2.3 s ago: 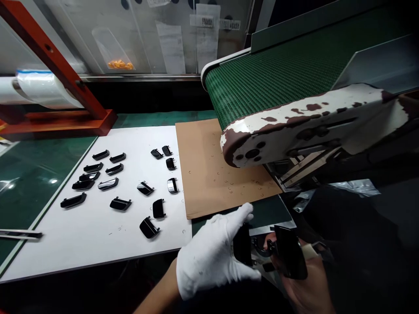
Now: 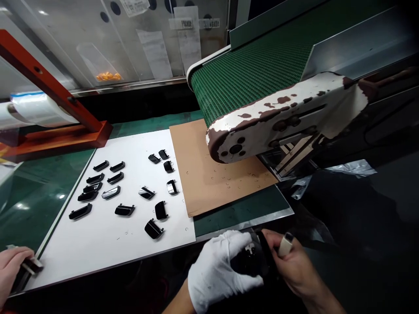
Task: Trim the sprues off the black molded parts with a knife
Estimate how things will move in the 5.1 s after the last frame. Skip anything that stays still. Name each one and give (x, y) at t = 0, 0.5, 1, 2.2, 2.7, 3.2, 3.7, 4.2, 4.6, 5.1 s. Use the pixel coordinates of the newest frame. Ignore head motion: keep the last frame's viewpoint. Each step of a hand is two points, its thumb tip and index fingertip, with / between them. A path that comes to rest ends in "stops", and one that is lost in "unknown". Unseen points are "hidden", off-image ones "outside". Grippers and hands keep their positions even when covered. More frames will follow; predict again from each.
trimming knife with pale handle: (285, 245) (304, 251) (290, 231) (276, 228) (287, 238) (273, 237) (302, 245) (282, 242) (263, 239) (250, 231)
glossy black molded part: (244, 260) hidden hidden (205, 194) stops
glossy black molded part: (267, 257) (285, 242) (259, 224) (242, 230) (258, 251) (265, 244) (251, 238) (232, 237) (233, 249) (233, 254)
black plastic sprue: (251, 250) (270, 253) (276, 223) (253, 227) (268, 245) hidden hidden hidden hidden hidden
left hand: (265, 286)/(263, 252) (242, 256)/(240, 226) unknown
right hand: (259, 256)/(272, 267) (280, 249)/(281, 253) (272, 222)/(270, 231) (254, 222)/(252, 238) (271, 237)/(266, 243) (260, 217)/(256, 230) (285, 233)/(282, 239) (339, 203)/(330, 200) (254, 280)/(261, 250) (242, 295)/(253, 241)

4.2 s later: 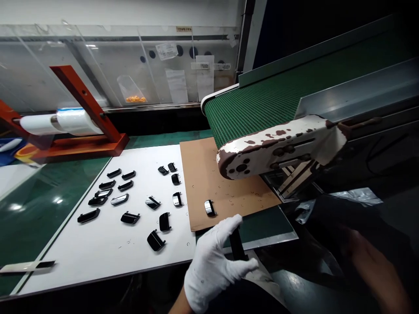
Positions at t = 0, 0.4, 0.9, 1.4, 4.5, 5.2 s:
trimming knife with pale handle: (285, 260) (266, 253) (253, 245) (249, 245) hidden (256, 255)
glossy black molded part: (209, 208) (209, 208) (209, 208) (209, 208) (214, 223) (227, 239)
glossy black molded part: (237, 245) (239, 254) (238, 259) (239, 257) (122, 239) (122, 239)
left hand: (260, 263)/(241, 218) (264, 277)/(242, 223) (261, 283)/(246, 226) (262, 282)/(244, 227) (222, 236)/(213, 201) (244, 257)/(230, 215)
right hand: (344, 229)/(335, 225) (256, 290)/(264, 266) (245, 304)/(256, 257) (245, 298)/(255, 256) unknown

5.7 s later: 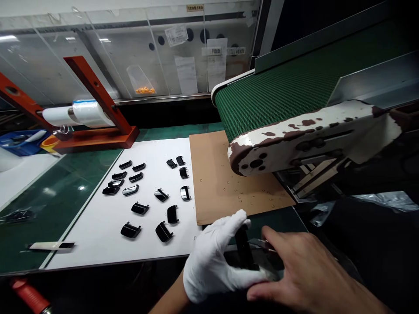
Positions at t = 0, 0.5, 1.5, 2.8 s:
trimming knife with pale handle: (263, 246) (258, 240) (254, 246) (285, 260)
glossy black molded part: (244, 249) (245, 251) (242, 247) (241, 232)
left hand: (269, 277)/(244, 212) (269, 279)/(251, 214) (265, 273)/(249, 216) (259, 253)/(239, 203)
right hand: (246, 296)/(266, 253) (244, 298)/(263, 247) (247, 291)/(264, 251) (256, 243)/(252, 247)

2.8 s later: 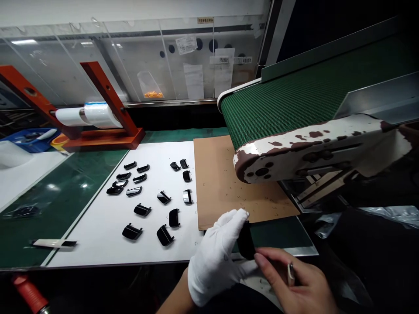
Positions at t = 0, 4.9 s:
left hand: (262, 264)/(244, 211) outside

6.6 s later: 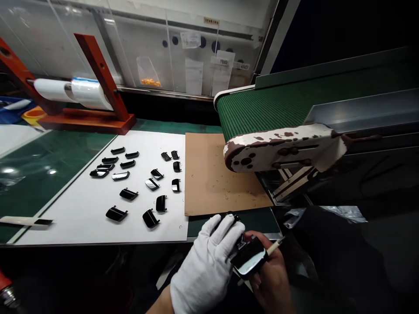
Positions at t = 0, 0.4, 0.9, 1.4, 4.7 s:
trimming knife with pale handle: (270, 250) (264, 243) (280, 225) (270, 227) hidden
glossy black molded part: (230, 223) (225, 210) (235, 224) (224, 221) (197, 199)
glossy black molded part: (249, 259) (247, 245) (270, 225) (257, 223) hidden
black plastic sprue: (240, 242) (239, 230) (252, 225) (241, 223) hidden
left hand: (226, 252)/(242, 227) (229, 236)/(243, 217) (211, 252)/(201, 206) (236, 251)/(225, 192) (202, 214)/(203, 190)
right hand: (248, 246)/(242, 238) (239, 237)/(239, 236) (252, 222)/(252, 225) (244, 222)/(245, 226) unknown

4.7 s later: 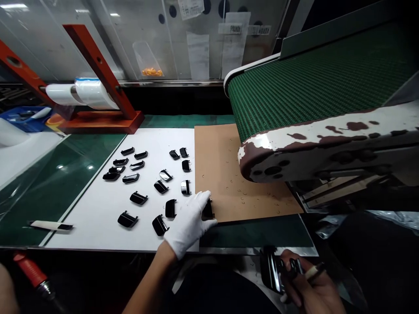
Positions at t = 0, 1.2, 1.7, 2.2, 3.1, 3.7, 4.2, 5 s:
trimming knife with pale handle: hidden (286, 262) (279, 286) (288, 279) (275, 269) (264, 262) (263, 256) (258, 258)
glossy black molded part: hidden (240, 261) (242, 287) (256, 280) (249, 258) (250, 268) (253, 278) (250, 271)
black plastic sprue: hidden (254, 259) (258, 286) hidden hidden hidden hidden hidden
left hand: (214, 224)/(214, 196) (245, 268)/(251, 233) (252, 303)/(251, 258) (269, 301)/(268, 280) (270, 291)/(257, 228) (275, 312)/(255, 226) outside/(260, 232) (269, 307)/(253, 231)

